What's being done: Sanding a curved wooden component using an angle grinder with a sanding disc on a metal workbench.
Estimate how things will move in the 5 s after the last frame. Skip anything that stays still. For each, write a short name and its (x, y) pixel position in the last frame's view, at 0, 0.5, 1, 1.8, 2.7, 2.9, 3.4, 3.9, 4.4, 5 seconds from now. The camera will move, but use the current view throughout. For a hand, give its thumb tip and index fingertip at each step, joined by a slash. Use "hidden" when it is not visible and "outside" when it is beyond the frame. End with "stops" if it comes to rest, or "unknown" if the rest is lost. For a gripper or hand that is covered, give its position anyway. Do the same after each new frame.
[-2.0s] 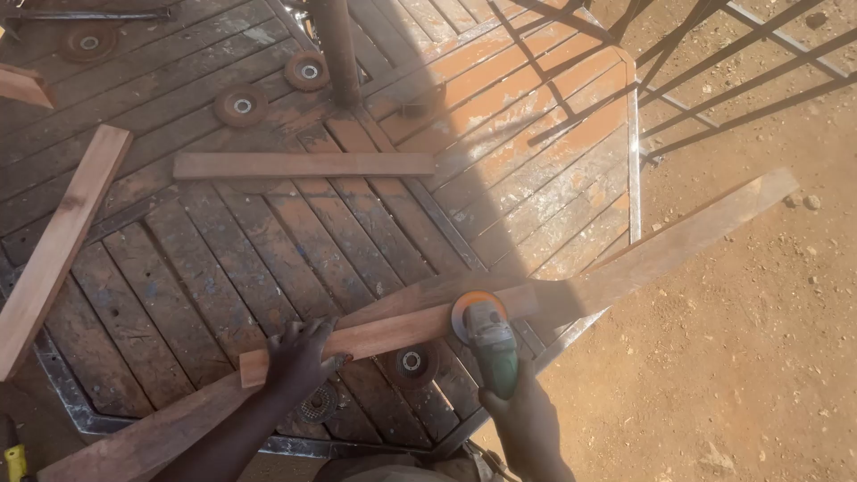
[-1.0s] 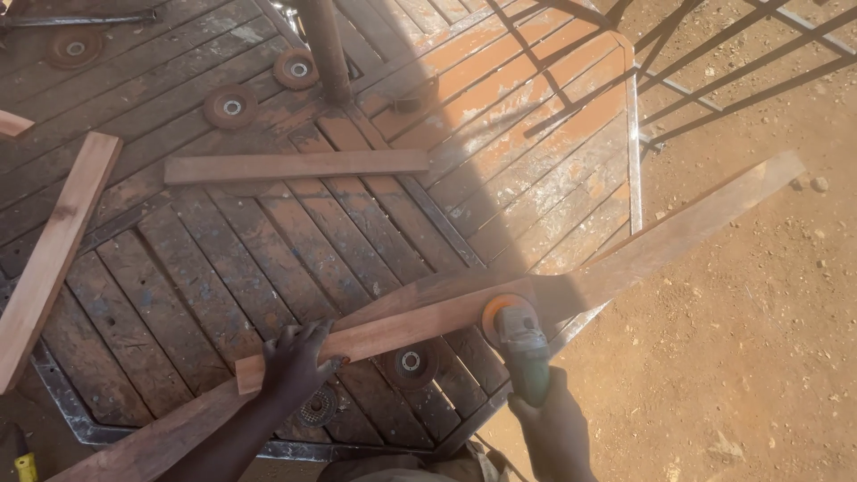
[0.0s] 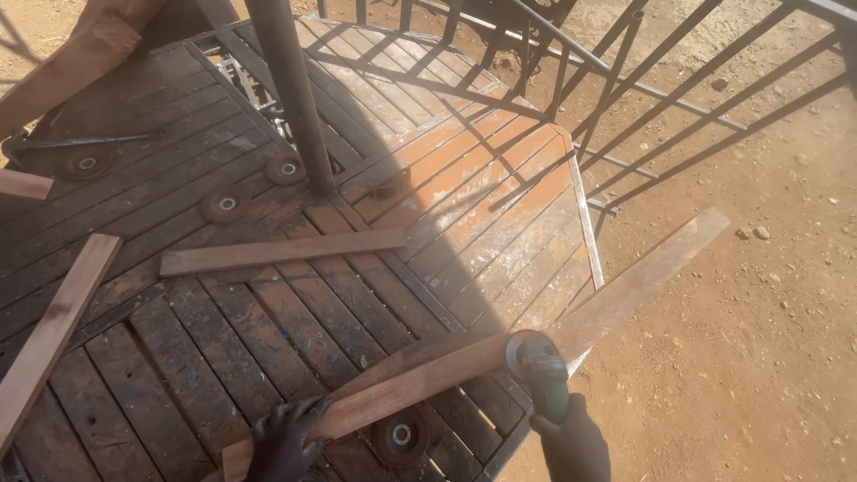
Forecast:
green angle grinder: (545, 380) (449, 417) (545, 389) (500, 402) (475, 399) (551, 374) (531, 393) (342, 458) (503, 386) (339, 460)
left hand: (326, 440)/(327, 396) (326, 439)/(326, 398) (326, 437)/(326, 397) (327, 439)/(325, 399) (328, 438)/(326, 398) (326, 441)/(326, 399) (284, 473)/(273, 415) (271, 475)/(273, 431) stops
right hand: (537, 421)/(559, 420) (449, 471)/(472, 444) (534, 426)/(554, 427) (496, 455)/(515, 436) (477, 446)/(494, 408) (543, 410)/(559, 408) (515, 430)/(535, 432) outside/(371, 480) (483, 416)/(513, 417) outside/(371, 478)

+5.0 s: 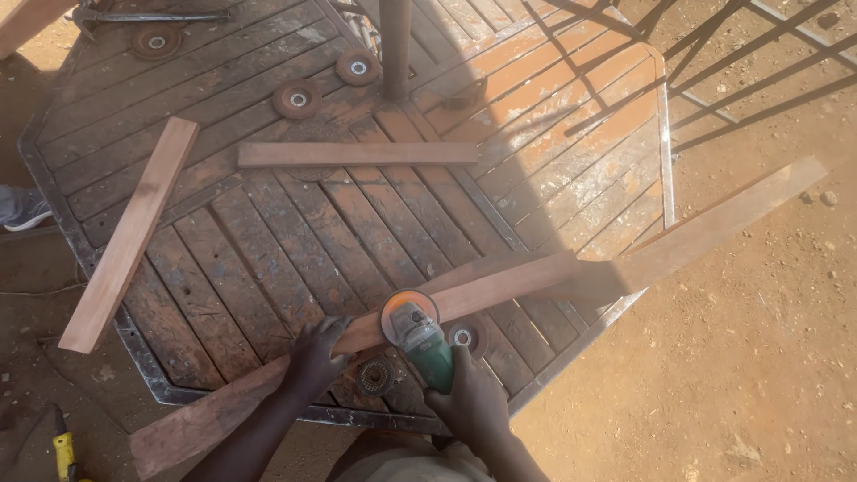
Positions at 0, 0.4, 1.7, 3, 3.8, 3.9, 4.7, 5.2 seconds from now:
green angle grinder: (426, 345) (589, 306) (530, 306) hidden (672, 357) (666, 354) (629, 334) (612, 330)
straight reddish wooden slat: (455, 303) (453, 303) (444, 303) (447, 299) (404, 269) (416, 281) (450, 304) (450, 302)
left hand: (346, 354)/(349, 318) (352, 357)/(350, 317) (349, 357)/(351, 316) (441, 332)/(436, 287) (411, 268)/(398, 258) (407, 285)/(407, 281) (443, 310)/(455, 325) (432, 325)/(430, 292)
right hand: (433, 396)/(454, 364) (573, 337)/(598, 340) (510, 334)/(537, 338) unknown

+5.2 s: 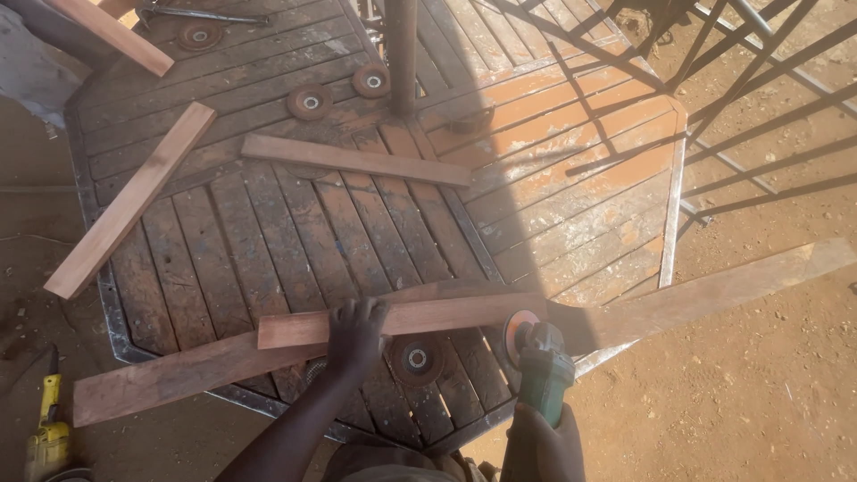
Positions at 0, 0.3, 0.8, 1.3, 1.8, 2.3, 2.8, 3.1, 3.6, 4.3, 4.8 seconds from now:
green angle grinder: (544, 375) (533, 369) (488, 345) (471, 331) (561, 327) (465, 325) (584, 313) (464, 330) (587, 295) (464, 336) (578, 318)
left hand: (380, 337)/(382, 303) (387, 339)/(385, 302) (345, 296)/(335, 302) (348, 304)/(337, 306) (348, 308)/(339, 308) stops
right hand: (519, 407)/(527, 410) (511, 406)/(521, 406) (475, 394)/(488, 373) (467, 378)/(491, 354) (539, 359)/(556, 365) (466, 371)/(488, 349) (559, 341)/(577, 348) (465, 376)/(485, 354) (569, 323)/(590, 327) (466, 384)/(487, 353) (556, 346)/(573, 354)

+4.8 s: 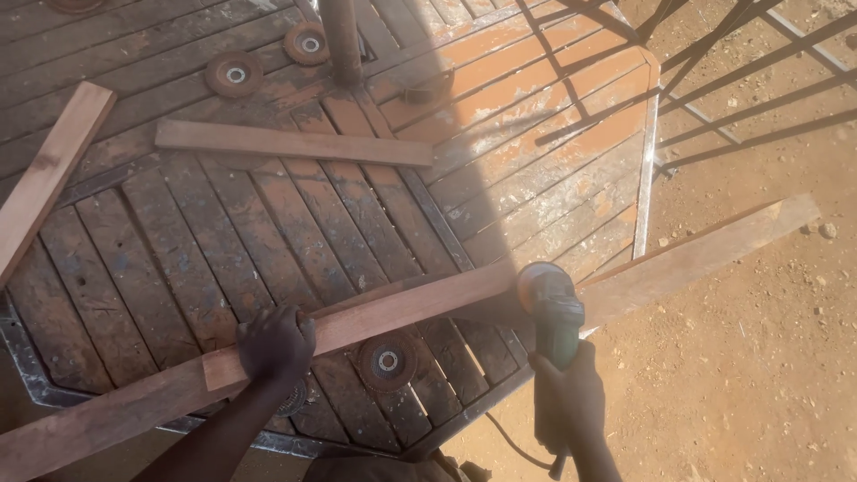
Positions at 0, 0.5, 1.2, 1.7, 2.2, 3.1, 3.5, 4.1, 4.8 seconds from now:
green angle grinder: (557, 321) (445, 353) (559, 375) (556, 414) (540, 437) (300, 389) (370, 358) (299, 374) (379, 367)
left hand: (302, 319)/(296, 325) (300, 317)/(296, 321) (317, 319)/(295, 316) (322, 356)/(300, 328) (314, 363)/(303, 335) (220, 397)/(219, 352) (228, 395)/(222, 350) (211, 405)/(200, 360) (205, 405)/(200, 361)
right hand: (534, 357)/(553, 361) (448, 407)/(467, 367) (539, 402)/(537, 407) (537, 449)/(533, 452) (517, 478)/(514, 478) (301, 445)/(334, 412) (350, 411)/(386, 397) (289, 435)/(329, 405) (349, 413)/(389, 405)

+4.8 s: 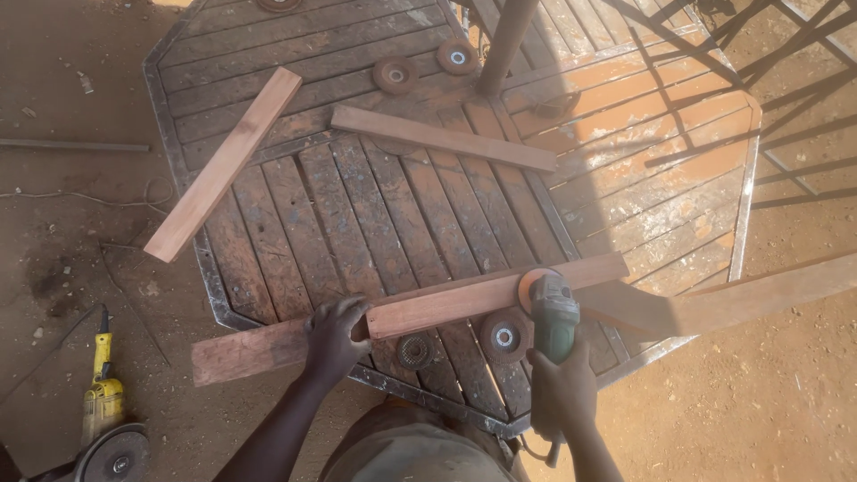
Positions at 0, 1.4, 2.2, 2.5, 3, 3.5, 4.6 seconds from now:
green angle grinder: (554, 320) (683, 355) (683, 368) (676, 363) (648, 360) (521, 331) (543, 330)
straight reddish wooden slat: (498, 293) (496, 294) (392, 249) (406, 298) (426, 309) stops
left hand: (369, 341)/(369, 304) (468, 315)/(458, 281) (416, 257)/(410, 252) (414, 304)/(417, 305) (436, 322)/(444, 338) (420, 322)/(386, 302) (412, 324)/(388, 309)
right hand: (530, 353)/(557, 354) (660, 380)/(661, 384) (661, 396)/(661, 400) (655, 393)/(654, 394) (629, 394)/(632, 391) (526, 379)/(540, 358) (545, 376)/(560, 355)

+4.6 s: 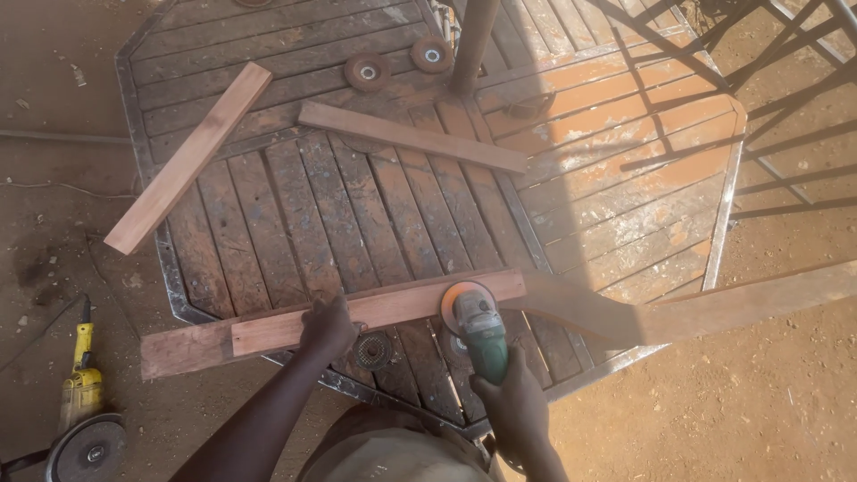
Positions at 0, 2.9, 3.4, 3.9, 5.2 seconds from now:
green angle grinder: (482, 335) hidden hidden (556, 407) (525, 367)
straight reddish wooden slat: (380, 309) (213, 171) (223, 169) stops
straight brownish wooden slat: (414, 138) (414, 138) (410, 128) (427, 209) (417, 306)
left hand: (364, 325)/(342, 309) (282, 150)/(260, 126) (414, 129)/(424, 119) (436, 225)/(444, 190) (291, 341)/(276, 298)

